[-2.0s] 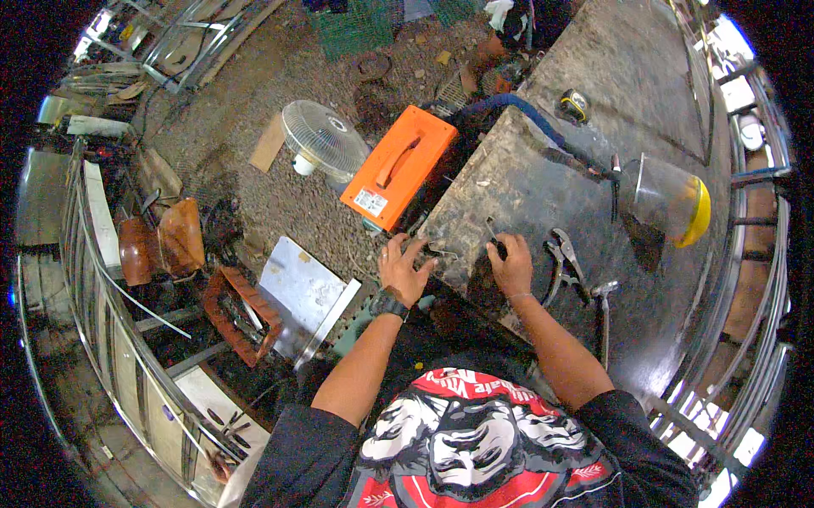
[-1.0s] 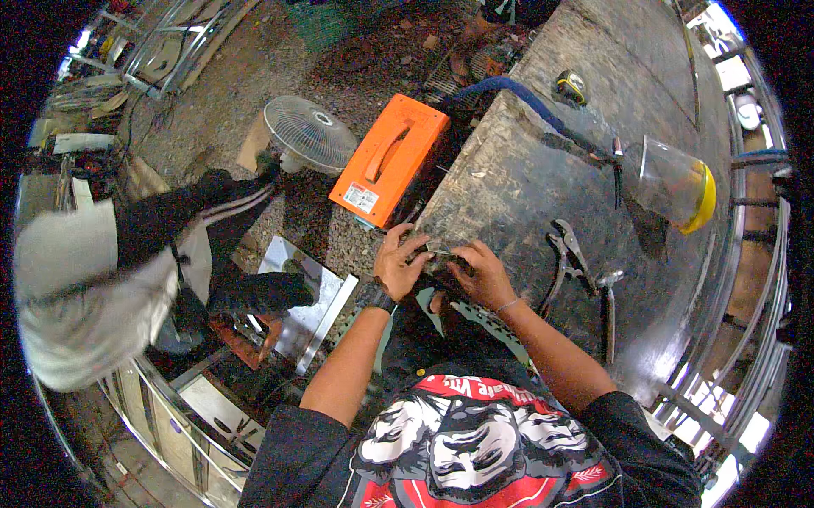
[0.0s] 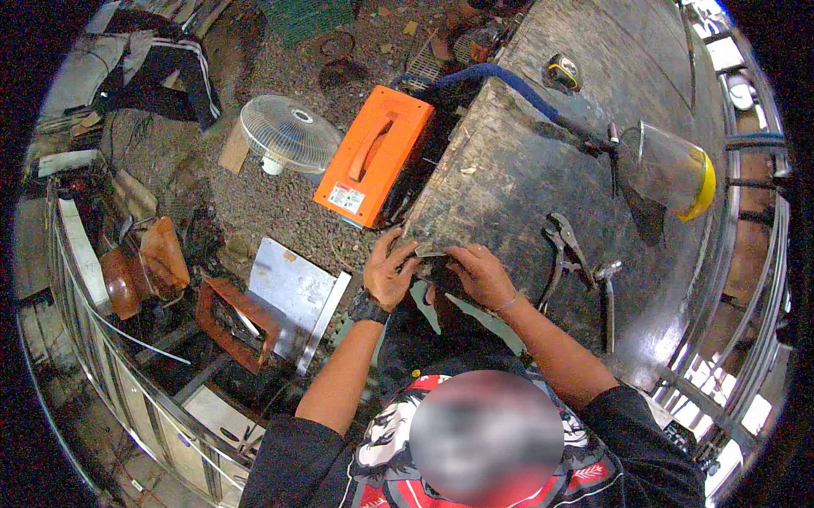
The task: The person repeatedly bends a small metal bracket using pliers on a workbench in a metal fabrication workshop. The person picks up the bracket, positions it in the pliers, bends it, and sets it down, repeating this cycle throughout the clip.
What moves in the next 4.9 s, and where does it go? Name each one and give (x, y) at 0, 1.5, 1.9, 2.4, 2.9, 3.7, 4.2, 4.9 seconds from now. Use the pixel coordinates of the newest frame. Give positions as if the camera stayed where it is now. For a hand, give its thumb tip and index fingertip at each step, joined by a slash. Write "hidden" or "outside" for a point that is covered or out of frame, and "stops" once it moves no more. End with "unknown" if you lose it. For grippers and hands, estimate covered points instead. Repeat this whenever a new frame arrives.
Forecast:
small bent metal bracket: (432, 254) (450, 258) (440, 274) (410, 355) (300, 413) (188, 442) (197, 457) (169, 454)
left hand: (416, 263)/(414, 243) (438, 268)/(429, 245) (430, 289)/(412, 257) (406, 381)/(372, 333) (291, 437)/(256, 401) (169, 454)/(162, 404) (185, 473)/(167, 424) (164, 447)/(152, 425)
right hand: (455, 268)/(450, 252) (470, 281)/(463, 267) (463, 300)/(449, 269) (448, 372)/(430, 332) (349, 426)/(327, 394) (222, 468)/(209, 437) (236, 479)/(215, 452) (209, 483)/(178, 470)

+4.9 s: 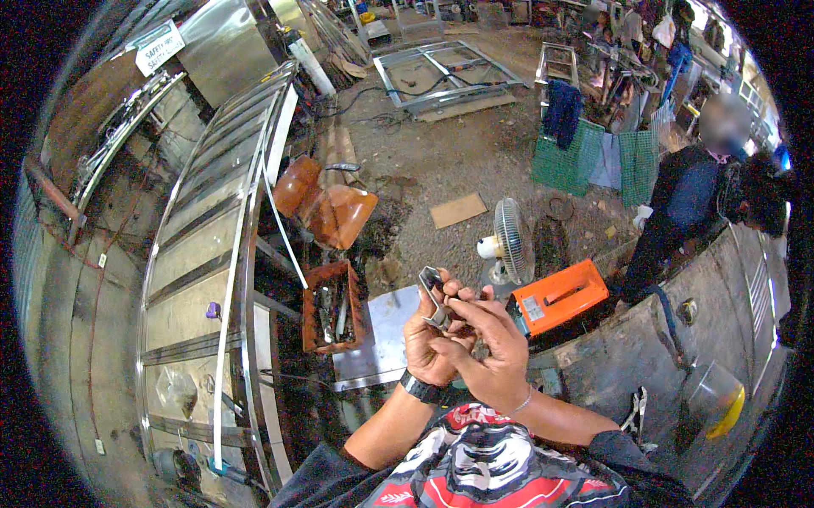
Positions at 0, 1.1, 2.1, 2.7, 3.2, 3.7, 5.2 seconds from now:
small bent metal bracket: (434, 298) (316, 242) (344, 125) (359, 95) (364, 69) (375, 58) (399, 92)
left hand: (419, 292)/(438, 274) (319, 241)/(333, 226) (333, 120)/(337, 122) (355, 97)/(362, 97) (359, 65)/(365, 65) (371, 53)/(376, 54) (401, 91)/(397, 95)
right hand: (438, 344)/(455, 309) (304, 269)/(319, 246) (353, 132)/(356, 127) (368, 97)/(370, 98) (371, 73)/(373, 75) (381, 64)/(382, 64) (446, 50)/(445, 52)

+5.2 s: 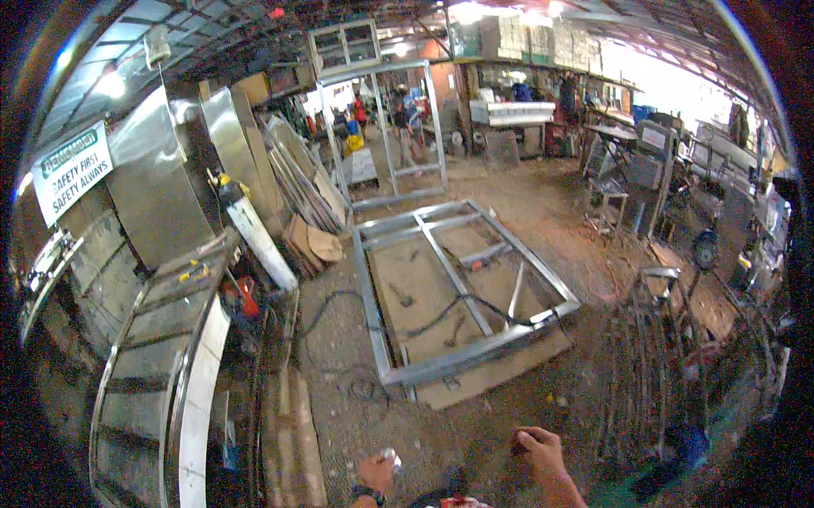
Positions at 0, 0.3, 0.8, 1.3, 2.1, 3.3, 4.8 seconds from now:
small bent metal bracket: (390, 458) hidden hidden hidden (466, 294) hidden hidden
left hand: (395, 460)/(387, 461) (387, 447)/(383, 448) (418, 412)/(412, 412) (444, 379)/(435, 384) (471, 294)/(463, 297) (540, 213)/(536, 216) (588, 168)/(588, 170)
right hand: (522, 436)/(518, 433) (583, 319)/(572, 310) (622, 189)/(616, 161) (569, 222)/(567, 217) (565, 358)/(564, 364) (604, 301)/(603, 308) (589, 172)/(587, 172)

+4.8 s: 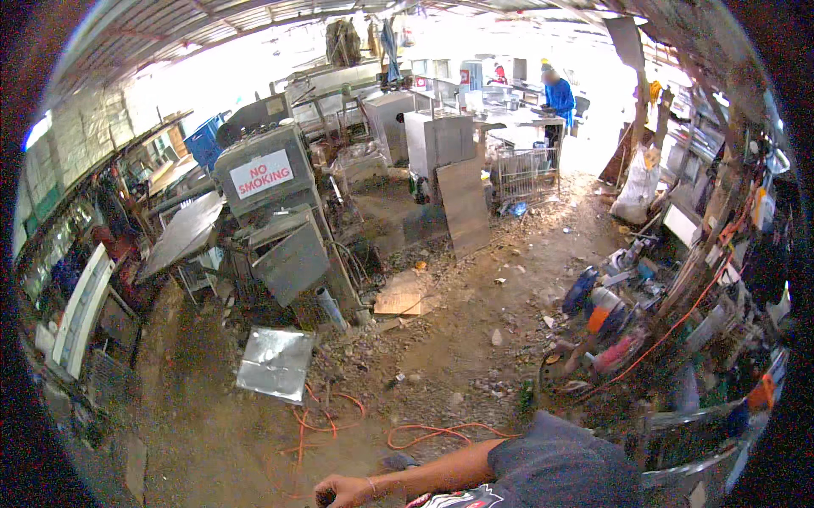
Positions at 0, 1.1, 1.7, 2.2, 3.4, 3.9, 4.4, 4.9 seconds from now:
small bent metal bracket: hidden (187, 491) (148, 469) (116, 457) (86, 460) hidden (111, 497) hidden
left hand: outside/(314, 504) (183, 488)/(190, 489) (148, 469)/(153, 471) (112, 453)/(117, 457) (89, 463)/(93, 464) unknown
right hand: outside (193, 487)/(193, 484) (146, 467)/(153, 468) (116, 454)/(122, 455) unknown

